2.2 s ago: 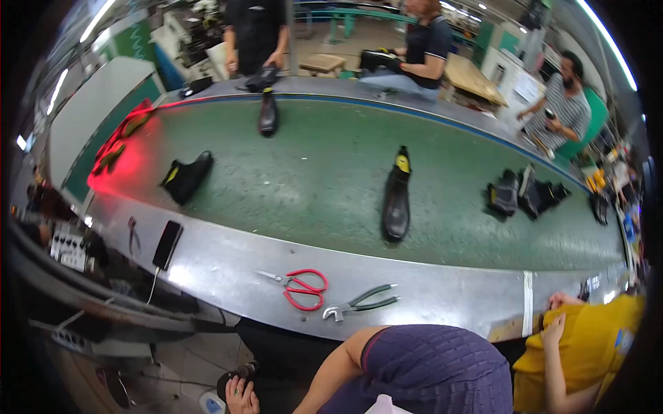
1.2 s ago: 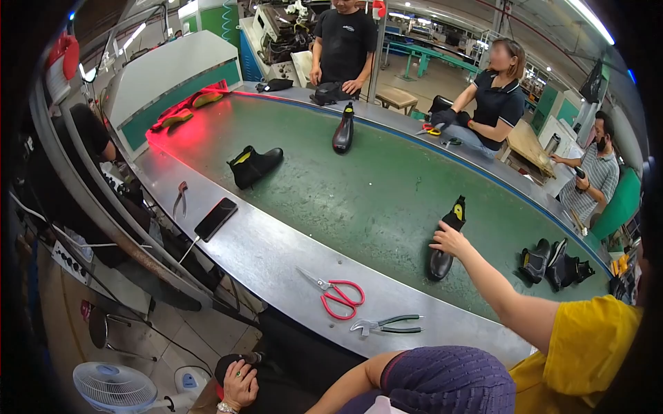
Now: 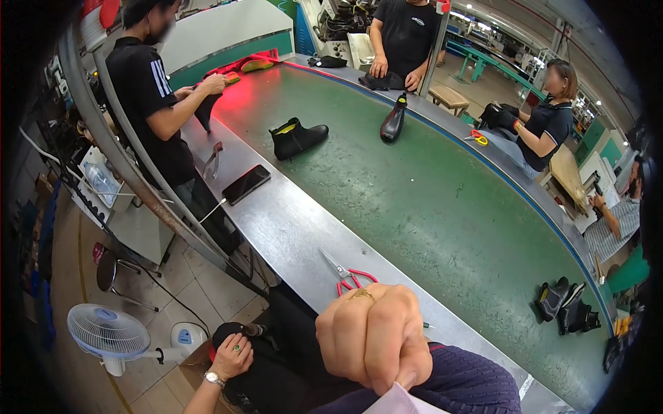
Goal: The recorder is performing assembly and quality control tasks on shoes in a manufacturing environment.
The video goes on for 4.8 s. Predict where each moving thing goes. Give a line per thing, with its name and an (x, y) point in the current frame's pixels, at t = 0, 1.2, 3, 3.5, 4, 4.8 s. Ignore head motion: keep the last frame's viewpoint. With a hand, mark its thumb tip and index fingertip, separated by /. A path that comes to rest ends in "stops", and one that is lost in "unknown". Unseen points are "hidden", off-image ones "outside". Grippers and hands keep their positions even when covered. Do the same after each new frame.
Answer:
black ankle boot on a yellow last: (297, 139) (297, 139) (297, 139) (297, 139) (297, 139) (314, 142)
right hand: (396, 393)/(381, 383) (309, 357)/(313, 359) (301, 347)/(305, 352) (300, 348)/(304, 352) (306, 288)/(306, 296) (286, 163)/(292, 143)

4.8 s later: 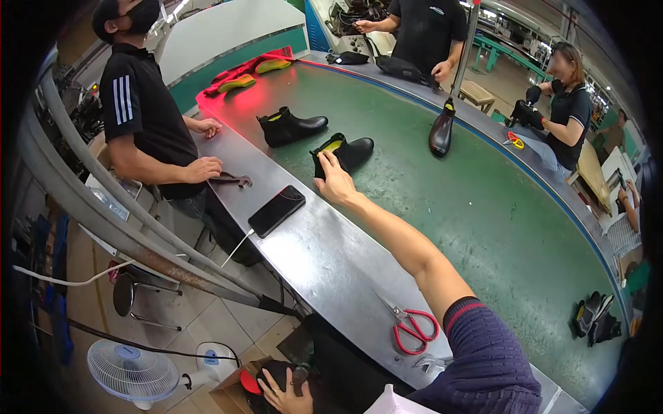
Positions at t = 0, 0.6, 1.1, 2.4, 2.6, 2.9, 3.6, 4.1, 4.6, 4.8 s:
black ankle boot on a yellow last: (345, 155) (353, 156) (359, 190) (415, 352) (388, 337) (376, 337) (346, 299) (356, 299) (360, 339) (374, 349)
left hand: (302, 382)/(285, 370) (307, 384)/(292, 368) (301, 380)/(286, 371) (420, 393)/(380, 342) (403, 376)/(354, 329) (394, 373)/(347, 329) (379, 345)/(330, 291) (377, 357)/(335, 295) (364, 374)/(349, 342) (369, 384)/(354, 363)
right hand: (315, 183)/(320, 158) (316, 172)/(328, 162) (364, 168)/(372, 168) (415, 358)/(426, 351) (371, 335)/(381, 330) (356, 332)/(362, 324) (365, 350)/(354, 289) (385, 355)/(376, 312) (386, 381)/(368, 340) (392, 393)/(362, 359)

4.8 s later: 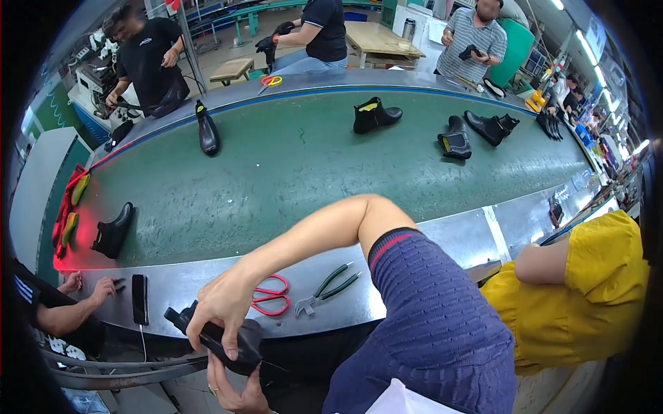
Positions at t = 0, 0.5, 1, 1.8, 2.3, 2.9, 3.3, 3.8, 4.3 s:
black ankle boot on a yellow last: (223, 337) (215, 340) (209, 340) (210, 337) (211, 327) (220, 339) (212, 334) (217, 336) (213, 327)
left hand: (250, 362)/(213, 357) (254, 360)/(215, 359) (243, 352)/(206, 348) (240, 360)/(205, 350) (237, 353)/(200, 343) (258, 354)/(212, 347) (249, 351)/(201, 344) (257, 354)/(211, 345) (256, 341)/(208, 333)
right hand: (236, 361)/(202, 351) (232, 365)/(210, 351) (208, 355)/(189, 334) (220, 355)/(185, 318) (215, 345)/(181, 301) (222, 339)/(195, 308) (198, 320)/(187, 305) (219, 338)/(191, 310) (211, 326)/(189, 302)

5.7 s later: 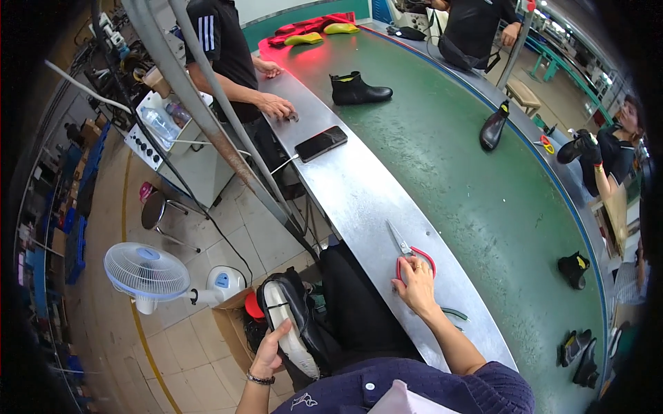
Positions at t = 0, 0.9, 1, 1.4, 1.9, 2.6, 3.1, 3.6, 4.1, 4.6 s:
black ankle boot on a yellow last: (291, 324) (316, 323) stops
green-handled lasting pliers: (451, 316) (451, 316) (451, 316) (437, 316) (355, 304) (306, 293) (309, 293) (279, 254) (284, 275) (263, 272)
left hand: (284, 322)/(292, 317) (308, 318)/(302, 304) (302, 320)/(294, 304) (294, 294)/(283, 280) (288, 287)/(286, 278) (288, 288)/(286, 277) (289, 294)/(287, 279) (289, 296)/(291, 279) (290, 296)/(290, 280) (289, 294)/(286, 285)
right hand: (396, 282)/(403, 258) (409, 267)/(416, 247) (414, 282)/(422, 259) (437, 327)/(442, 308) (366, 314)/(362, 293) (319, 302)/(315, 278) (333, 307)/(319, 279) (315, 282)/(291, 246) (319, 287)/(294, 253) (305, 286)/(275, 252)

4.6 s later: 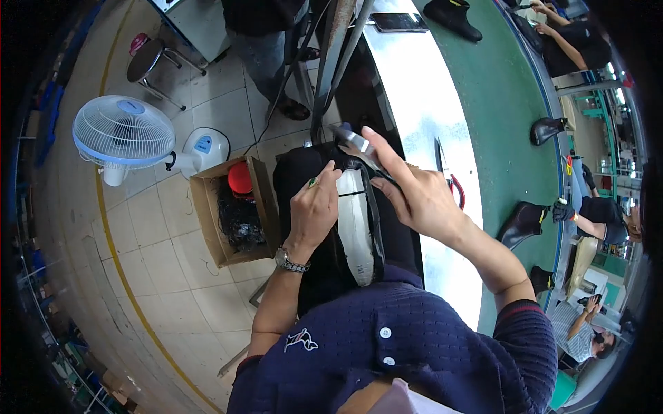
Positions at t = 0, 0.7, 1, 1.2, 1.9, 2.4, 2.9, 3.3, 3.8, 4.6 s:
black ankle boot on a yellow last: (357, 225) (357, 224) (357, 218) (355, 221) (354, 223) (357, 225) (363, 188) (332, 194) (362, 185) (376, 200)
green-handled lasting pliers: (371, 157) (377, 176) (398, 170) (397, 153) (367, 165) (371, 177) (416, 169) (382, 182) (404, 138) (451, 139)
left hand: (333, 183)/(336, 172) (337, 173)/(328, 155) (354, 163)/(347, 151) (351, 166)/(342, 151) (349, 198)/(328, 162) (357, 223)/(349, 202) (367, 242)/(333, 173) (337, 232)/(301, 166) (364, 227)/(341, 157) (384, 211)/(369, 178)
right hand: (380, 183)/(374, 132) (381, 199)/(373, 153) (404, 192)/(400, 158) (402, 187)/(399, 145) (388, 186)/(374, 148) (382, 190)/(367, 151) (393, 238)/(398, 173) (361, 262)/(361, 196) (386, 197)/(391, 153) (423, 158)/(422, 133)

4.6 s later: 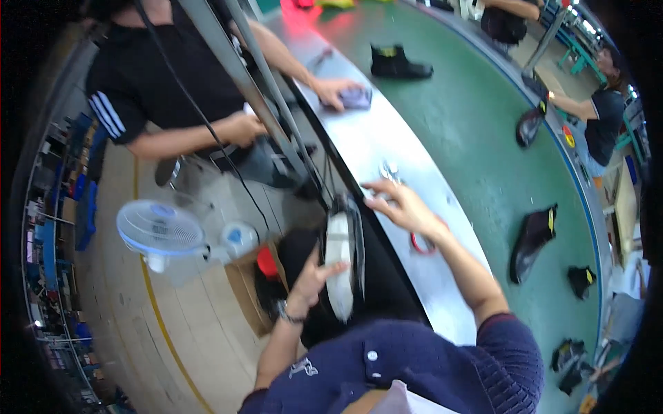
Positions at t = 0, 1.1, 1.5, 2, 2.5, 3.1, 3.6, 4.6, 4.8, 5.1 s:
black ankle boot on a yellow last: (343, 257) (374, 268) (371, 264) (368, 260) (370, 252) (371, 245) (370, 247) (373, 240) (374, 240) (379, 240)
left hand: (346, 264)/(337, 240) (381, 264)/(369, 232) (378, 260)/(368, 229) (377, 254)/(368, 227) (377, 245)/(372, 222) (377, 236)/(371, 218) (378, 237)/(371, 218) (383, 228)/(373, 209) (384, 226)/(374, 211) (389, 225)/(377, 210)
right hand: (369, 211)/(368, 189) (392, 221)/(393, 214) (388, 218)/(385, 207) (385, 210)/(383, 201) (391, 208)/(385, 201) (382, 200)/(384, 193) (386, 197)/(386, 194) (388, 183)/(385, 180) (390, 186)/(390, 182) (390, 183)/(393, 178)

